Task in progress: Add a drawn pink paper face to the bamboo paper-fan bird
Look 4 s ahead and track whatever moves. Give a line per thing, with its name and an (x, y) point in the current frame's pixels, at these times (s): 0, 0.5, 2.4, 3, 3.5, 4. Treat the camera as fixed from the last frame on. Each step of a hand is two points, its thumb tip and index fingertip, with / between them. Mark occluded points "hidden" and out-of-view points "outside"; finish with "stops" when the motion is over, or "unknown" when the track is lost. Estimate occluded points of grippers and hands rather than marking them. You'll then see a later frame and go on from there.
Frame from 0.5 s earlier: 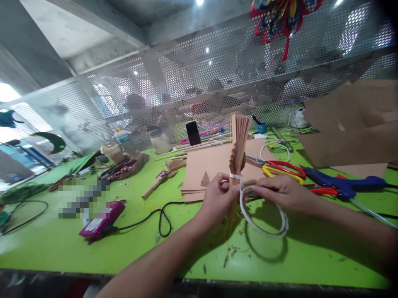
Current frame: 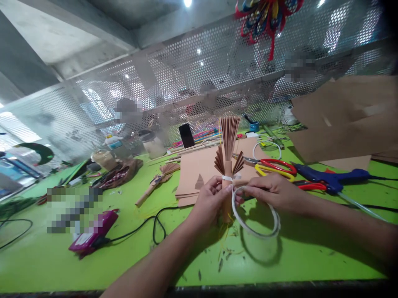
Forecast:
brown paper-fan bird: (228, 171) (230, 170) (244, 177) (248, 176) (266, 195) (244, 175)
white tape roll: (256, 212) (256, 208) hidden (295, 224) (286, 216) (280, 209)
left hand: (238, 187)/(233, 185) (237, 184)/(237, 181) (232, 191)/(243, 196) (234, 206)/(242, 201) (237, 219)/(252, 221) (237, 199)/(237, 198)

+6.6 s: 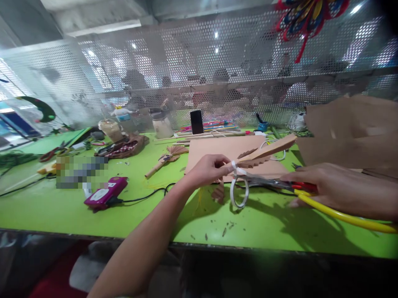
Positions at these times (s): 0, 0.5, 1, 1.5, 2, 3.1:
white tape roll: (239, 193) (244, 200) (245, 208) stops
scissors with red and yellow handles: hidden (297, 192) (289, 193) (278, 194) stops
white tape backing strip: hidden hidden (250, 160) (246, 166) (251, 173) (252, 174)
left hand: (238, 168)/(234, 171) (235, 169)/(230, 171) (235, 167)/(233, 172) (236, 167)/(234, 173) (240, 170)/(233, 176) (242, 176)/(232, 177)

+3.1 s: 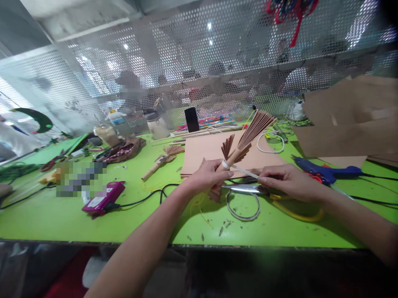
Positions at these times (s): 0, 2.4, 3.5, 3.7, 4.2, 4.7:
brown paper-fan bird: (232, 159) (209, 141) (201, 140) (206, 140) (210, 140) (240, 150)
white tape backing strip: (245, 171) (261, 150) (257, 156) (257, 156) (257, 156) hidden
left hand: (236, 174)/(227, 175) (220, 152)/(214, 153) (218, 149)/(216, 152) (220, 150)/(222, 152) (224, 152)/(226, 160) (246, 169)/(235, 177)
right hand: (258, 181)/(265, 190) (276, 140)/(275, 147) (208, 178)/(215, 184) (210, 181)/(216, 186) (222, 175)/(231, 184) (238, 136)/(235, 136)

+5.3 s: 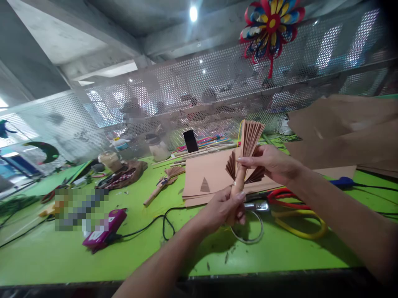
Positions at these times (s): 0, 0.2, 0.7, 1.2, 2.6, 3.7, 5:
brown paper-fan bird: (241, 172) (241, 172) (226, 168) (226, 169) (226, 168) (220, 166) (218, 167)
left hand: (246, 193)/(241, 205) (247, 192)/(242, 202) (236, 183)/(233, 191) (236, 186)/(238, 189) (236, 185)/(237, 190) (228, 181)/(227, 182) (225, 177)/(227, 177)
right hand: (239, 161)/(237, 161) (238, 162)/(238, 162) (242, 154)/(235, 160) (240, 161)/(238, 167) (239, 162)/(239, 171) (228, 181)/(226, 185) (218, 200)/(219, 204)

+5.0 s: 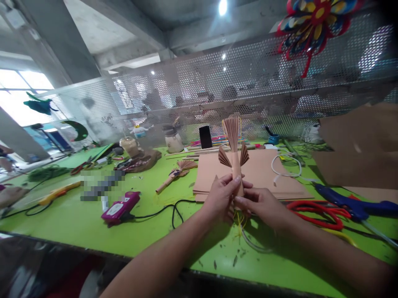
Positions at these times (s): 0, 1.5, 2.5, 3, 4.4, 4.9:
brown paper-fan bird: (236, 166) (235, 164) (243, 165) (233, 163) (226, 159) (178, 126)
left hand: (243, 177)/(244, 177) (241, 174)/(240, 179) (248, 179)/(248, 182) (242, 174)/(241, 177) (232, 167)/(232, 172) (187, 135)/(195, 138)
right hand: (234, 199)/(232, 203) (232, 202)/(230, 204) (261, 163)/(257, 166) (255, 177)/(255, 184) (265, 162)/(263, 164) (251, 181)/(248, 184)

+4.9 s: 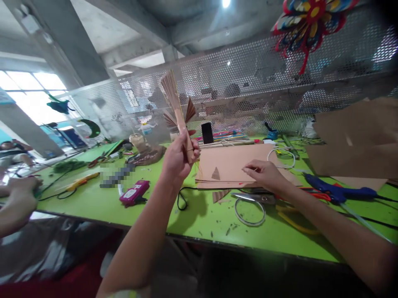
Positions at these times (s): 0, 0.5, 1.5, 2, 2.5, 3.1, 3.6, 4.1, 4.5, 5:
brown paper-fan bird: (181, 123) (213, 165) (208, 160) (208, 163) stops
small pink paper piece: hidden hidden hidden hidden hidden hidden (254, 137) (258, 138) (258, 140) (262, 132)
left hand: (188, 130)/(194, 133) (220, 167)/(220, 166) (211, 165)/(207, 174) (210, 167)/(205, 174) (207, 172)/(205, 175) (206, 172)/(204, 175) (207, 172)/(205, 176) (208, 173)/(206, 174) (208, 174)/(206, 174) (209, 173)/(206, 178)
right hand: (244, 170)/(242, 173) (243, 168)/(242, 166) (243, 169)/(243, 172) (259, 135)/(260, 133) (252, 143)/(252, 140) (250, 140)/(250, 138) (252, 138)/(252, 136) (256, 137)/(257, 135) (256, 140)/(256, 138) (258, 130)/(260, 129)

